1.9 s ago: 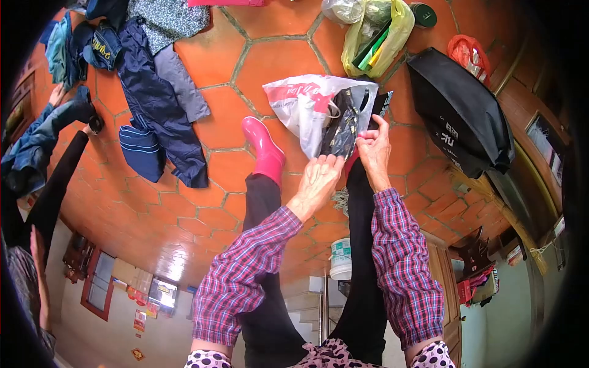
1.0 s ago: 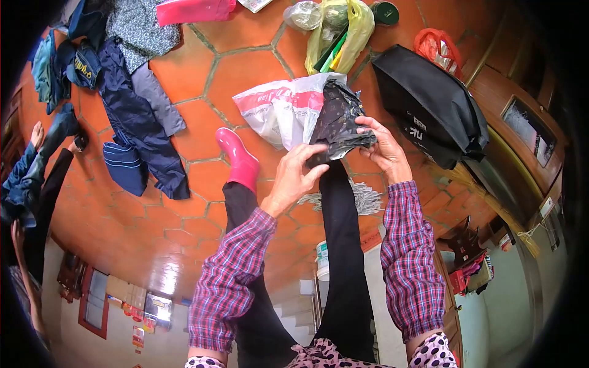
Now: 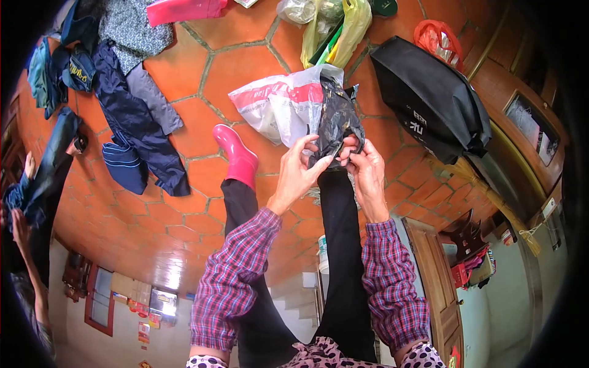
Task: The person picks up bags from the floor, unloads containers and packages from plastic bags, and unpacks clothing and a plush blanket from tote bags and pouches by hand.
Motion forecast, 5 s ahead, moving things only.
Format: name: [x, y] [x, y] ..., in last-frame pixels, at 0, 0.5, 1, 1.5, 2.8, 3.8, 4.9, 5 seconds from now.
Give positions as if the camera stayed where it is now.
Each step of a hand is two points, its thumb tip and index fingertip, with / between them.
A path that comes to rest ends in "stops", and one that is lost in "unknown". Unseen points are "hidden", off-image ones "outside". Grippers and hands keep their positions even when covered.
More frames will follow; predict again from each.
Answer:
white plastic bag with red print: [283, 104] [272, 99] [270, 99] [269, 99] [267, 100] [260, 89] [253, 88] [268, 82]
worn black plastic bag: [337, 120] [325, 113] [327, 102] [323, 97] [327, 97] [288, 106] [280, 101] [272, 101]
white paper packet: hidden hidden [330, 127] hidden [352, 132] [284, 136] [265, 126] [249, 128]
left hand: [327, 158]/[316, 140] [301, 127]/[298, 126] [304, 117]/[305, 115] [318, 125]/[317, 127] [315, 123]/[332, 90] [279, 137]/[275, 129] [286, 138]/[269, 127] [271, 141]/[262, 138]
right hand: [350, 153]/[345, 141] [355, 138]/[359, 132] [355, 139]/[357, 126] [330, 114]/[339, 113] [366, 136]/[358, 128] [289, 160]/[288, 147] [306, 137]/[302, 130] [317, 130]/[316, 122]

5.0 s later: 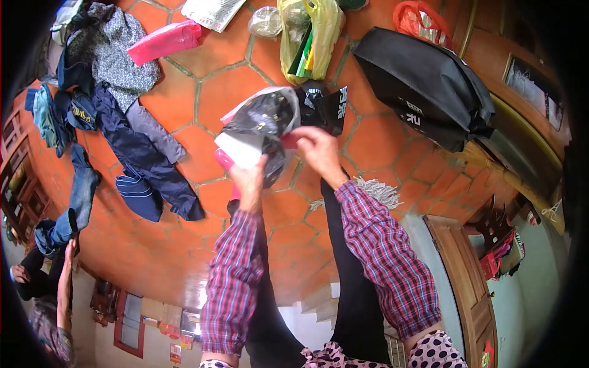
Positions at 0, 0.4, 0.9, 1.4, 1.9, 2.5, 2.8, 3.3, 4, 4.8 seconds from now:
white plastic bag with red print: [258, 99] [212, 132] [216, 93] stops
worn black plastic bag: [263, 118] [168, 140] [212, 21] stops
white paper packet: [239, 149] [156, 171] hidden hidden hidden hidden hidden hidden hidden hidden
black plastic bag with white lettering: [322, 108] [311, 111] [351, 128] [295, 192] [214, 225] [170, 226] [196, 206] [158, 202] [147, 186] [248, 187]
folded pink plastic bag: [166, 41] [166, 41] [166, 41] [166, 41] [166, 41] [166, 41] [166, 41] [141, 15] [165, 209] [232, 204]
left hand: [262, 158]/[254, 157] [184, 171]/[182, 176] [307, 156]/[273, 107] [259, 172]/[268, 168] [206, 238]/[205, 236] [195, 256]/[192, 252] [218, 255]/[215, 254] [165, 254]/[162, 253] [171, 250]/[168, 220] [229, 217]/[216, 208]
right hand: [305, 140]/[303, 132] [331, 119]/[341, 104] [319, 139]/[325, 140] [303, 140]/[315, 137] [329, 151]/[327, 142] [217, 49]/[224, 41] [181, 4]/outside [151, 26]/[149, 17] [200, 263]/[198, 248] [382, 156]/[380, 149]

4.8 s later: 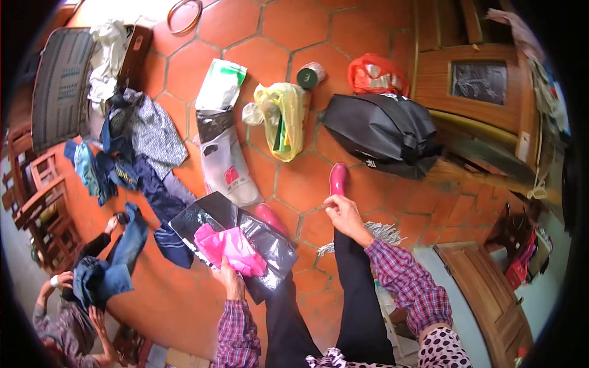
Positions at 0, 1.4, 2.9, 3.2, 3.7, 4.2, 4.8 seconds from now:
black plastic bag with white lettering: [241, 237] [223, 190] stops
folded pink plastic bag: [230, 248] [242, 175] stops
yellow plastic bag: [282, 120] [283, 117] [266, 117] [275, 123] [283, 125] [277, 132] [282, 120]
jar with dark green lid: [310, 76] [301, 78] [267, 115] [285, 131] hidden hidden hidden
clear plastic container: [253, 114] [253, 114] [253, 114] [253, 114] [250, 115] [286, 114] hidden
left hand: [223, 254]/[217, 249] [276, 148]/[273, 146] [271, 152]/[273, 152] [268, 155]/[270, 154] [289, 156]/[291, 158] [267, 151]/[270, 150] [276, 162]/[278, 162]
right hand: [327, 208]/[325, 203] [304, 90]/[297, 65] [265, 138]/[259, 120] [285, 139]/[282, 123] [242, 118]/[232, 106] [265, 116]/[257, 98] [283, 92]/[280, 78]

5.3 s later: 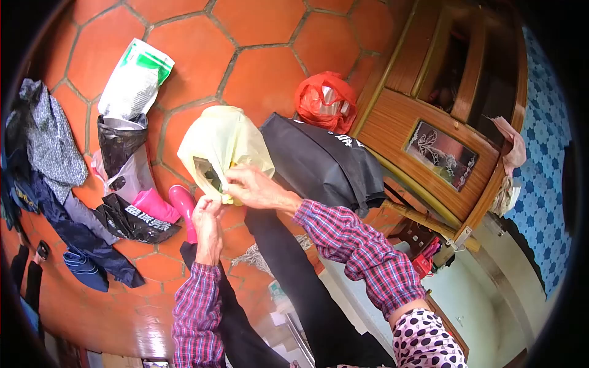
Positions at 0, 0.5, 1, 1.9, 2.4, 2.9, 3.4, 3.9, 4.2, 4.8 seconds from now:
yellow plastic bag: [225, 149] [235, 133] [369, 43] [369, 60] stops
left hand: [216, 196]/[217, 196] [263, 167]/[260, 170] [259, 198]/[258, 184] [277, 218]/[273, 205] [277, 279]/[282, 253] [202, 322]/[205, 312] [223, 322]/[225, 312] [330, 291]/[300, 270] [369, 268]/[367, 254] [362, 246]/[371, 238]
right hand: [228, 187]/[233, 182] [271, 167]/[267, 149] [411, 70]/[411, 64] [387, 124]/[386, 106] [279, 246]/[273, 225] [303, 269]/[300, 261] [305, 268]/[302, 261] [344, 254]/[347, 244] [375, 238]/[385, 230] [358, 217]/[364, 213]

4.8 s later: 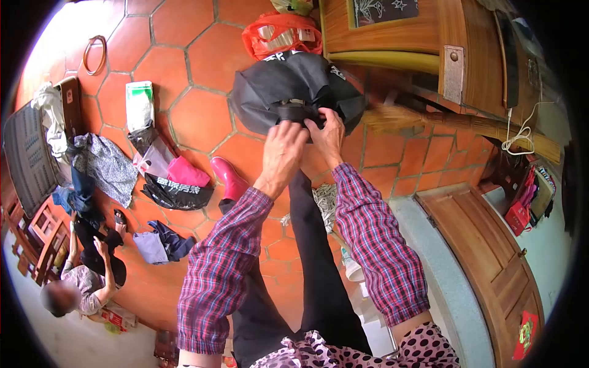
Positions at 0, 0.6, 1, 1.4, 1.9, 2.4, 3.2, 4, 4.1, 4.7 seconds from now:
large black tote bag: [296, 92] [289, 106] [265, 130] [252, 132] [253, 129] [249, 130] [247, 130] [222, 134] [218, 132] [233, 139]
left hand: [299, 143]/[306, 131] [299, 140]/[301, 129] [259, 177]/[255, 169] [247, 164]/[244, 161] [241, 172]/[241, 168] [235, 165]/[229, 162] [184, 107]/[186, 116] [112, 178]/[114, 157] [112, 180]/[117, 157] [112, 166]/[118, 151]
right hand: [312, 119]/[319, 112] [310, 136]/[309, 131] [269, 172]/[266, 165] [264, 148]/[262, 142] [271, 137]/[271, 138] [287, 122]/[271, 132] [300, 192]/[301, 191] [313, 170]/[311, 150] [274, 173]/[273, 150] [269, 200]/[269, 191]

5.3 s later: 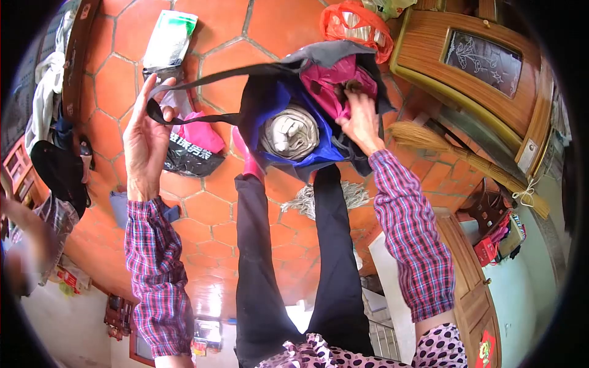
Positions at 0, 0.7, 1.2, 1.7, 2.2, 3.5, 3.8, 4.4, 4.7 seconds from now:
large black tote bag: [313, 109] [316, 107] [295, 115] [314, 111] stops
pink and white shopping bag: [337, 85] [348, 87] [369, 115] [389, 194] [335, 267] [245, 262] [241, 278] [231, 266] [230, 256]
brown plush fabric: hidden hidden [389, 116] [398, 208] [343, 302] [261, 247] [257, 264] [253, 271] [251, 274]
left hand: [145, 96]/[157, 75] [158, 89]/[168, 66] [232, 138]/[244, 84] [325, 244]/[328, 247] [298, 354]/[303, 349] [289, 320]/[289, 316] [207, 280]/[194, 270] [192, 258]/[195, 260] [190, 254]/[195, 257]
right hand: [343, 117]/[348, 87] [364, 115]/[361, 111] [401, 193]/[389, 169] [417, 256]/[422, 258] [385, 318]/[389, 318] [264, 271]/[259, 240] [266, 288]/[258, 257] [256, 297]/[247, 263] [260, 288]/[253, 251]

